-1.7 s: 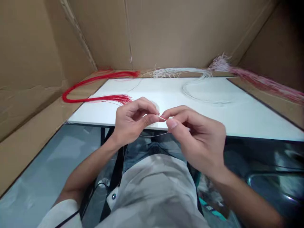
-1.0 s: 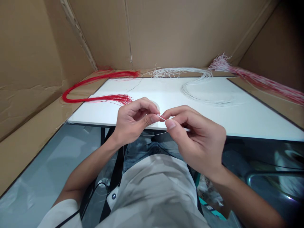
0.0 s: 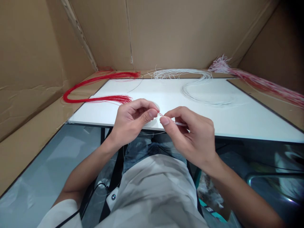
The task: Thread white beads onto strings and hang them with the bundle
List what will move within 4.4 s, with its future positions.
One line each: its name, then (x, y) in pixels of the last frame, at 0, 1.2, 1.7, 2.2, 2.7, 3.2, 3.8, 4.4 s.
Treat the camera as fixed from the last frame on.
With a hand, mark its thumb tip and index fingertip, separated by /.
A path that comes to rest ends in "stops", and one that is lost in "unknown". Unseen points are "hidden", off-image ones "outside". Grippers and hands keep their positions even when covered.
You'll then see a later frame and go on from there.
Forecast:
left hand: (166, 116)/(159, 115) (159, 116)/(143, 82) (158, 119)/(141, 83) (159, 118)/(143, 81) (158, 117)/(149, 84) (157, 120)/(155, 93) (167, 131)/(154, 85) (161, 116)/(156, 89)
right hand: (160, 118)/(165, 126) (167, 116)/(168, 127) (167, 115)/(168, 127) (168, 116)/(169, 128) (166, 116)/(169, 128) (167, 117)/(168, 128) (165, 117)/(165, 125) (162, 117)/(164, 121)

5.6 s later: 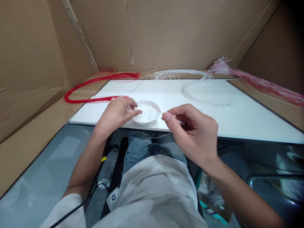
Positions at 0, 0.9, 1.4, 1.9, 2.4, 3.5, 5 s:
left hand: (143, 111)/(138, 112) (149, 109)/(149, 111) (157, 111)/(159, 111) (159, 112)/(161, 112) (160, 113)/(161, 113) (160, 113)/(162, 115) (162, 115)/(162, 116)
right hand: (164, 115)/(167, 122) (161, 113)/(163, 118) (161, 110)/(162, 116) (164, 110)/(163, 116) (162, 113)/(162, 119) stops

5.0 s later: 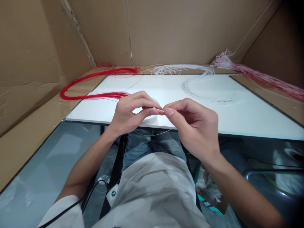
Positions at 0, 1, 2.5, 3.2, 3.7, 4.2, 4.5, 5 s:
red and white strings with beads: (161, 110) (166, 118) (165, 110) (167, 109) (169, 112) stops
small white bead: hidden hidden hidden (155, 104) (160, 107) (160, 108) stops
left hand: (163, 112)/(163, 112) (164, 119)/(163, 119) (161, 109)/(161, 108) (158, 106)/(161, 107) (166, 107)/(168, 108) (166, 107)/(167, 107) (166, 108)/(167, 108) (169, 109)/(168, 111)
right hand: (164, 110)/(166, 118) (171, 108)/(169, 104) (168, 111)/(171, 121) (172, 109)/(170, 118) (170, 110)/(171, 119) (169, 113)/(171, 124) (170, 112)/(170, 123) (171, 109)/(170, 122)

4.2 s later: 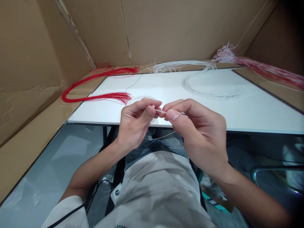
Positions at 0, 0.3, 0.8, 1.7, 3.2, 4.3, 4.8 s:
small white bead: (153, 107) (153, 108) (155, 108) (156, 108) (163, 111) hidden hidden
left hand: (159, 105)/(161, 106) (159, 107)/(161, 107) (162, 107)/(162, 109) (162, 106)/(163, 110) (169, 112)/(174, 114) (162, 110)/(164, 106) (160, 106)/(157, 112)
right hand: (164, 111)/(165, 123) (165, 111)/(164, 121) (165, 107)/(165, 121) (165, 113)/(167, 125) (179, 108)/(178, 102) (175, 105)/(167, 118) (157, 116)/(160, 114)

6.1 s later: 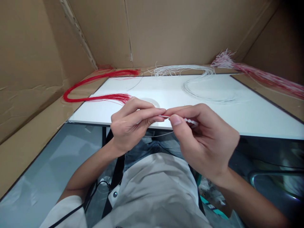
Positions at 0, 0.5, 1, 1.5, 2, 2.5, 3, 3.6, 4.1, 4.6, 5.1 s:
red and white strings with beads: (167, 117) (167, 116) (165, 115) (166, 116) (167, 116) (166, 113) (165, 112) (167, 112) (164, 110) (167, 113) (167, 115)
left hand: (168, 119)/(171, 113) (168, 117)/(172, 113) (167, 118)/(169, 111) (167, 117)/(169, 112) (168, 118)/(170, 113) (167, 118)/(173, 112) (165, 115)/(172, 107) (168, 115)/(165, 112) (167, 114)/(163, 112) (162, 116)/(160, 91) (163, 117)/(161, 92)
right hand: (172, 115)/(168, 123) (170, 116)/(167, 122) (168, 117)/(168, 124) (170, 116)/(167, 124) (170, 116)/(168, 125) (169, 113)/(168, 120) (167, 114)/(166, 118) (164, 114)/(164, 115) (165, 114)/(165, 116) (171, 112)/(171, 118) (171, 116)/(170, 120)

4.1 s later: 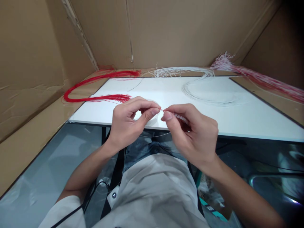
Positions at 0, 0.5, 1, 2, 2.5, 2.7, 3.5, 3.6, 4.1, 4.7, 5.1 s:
red and white strings with beads: (164, 111) (167, 113) (167, 115) (166, 114) (166, 115) (166, 115) (166, 117) stops
small white bead: hidden (158, 112) (160, 114) hidden hidden hidden (161, 116) stops
left hand: (167, 114)/(163, 112) (162, 116)/(161, 92) (163, 118)/(162, 93) (156, 110)/(154, 73) (161, 114)/(156, 81) (164, 114)/(165, 112) (168, 121)/(166, 116) (169, 121)/(167, 117) (168, 121)/(167, 116) (168, 124)/(167, 116) (169, 126)/(168, 118)
right hand: (165, 115)/(165, 117) (171, 113)/(171, 119) (171, 117)/(170, 120) (169, 113)/(168, 118) (168, 116)/(168, 121) (170, 116)/(168, 121) (170, 117)/(169, 122) (170, 117)/(169, 122) (170, 117)/(169, 123) (170, 118)/(169, 124) (170, 119)/(170, 126)

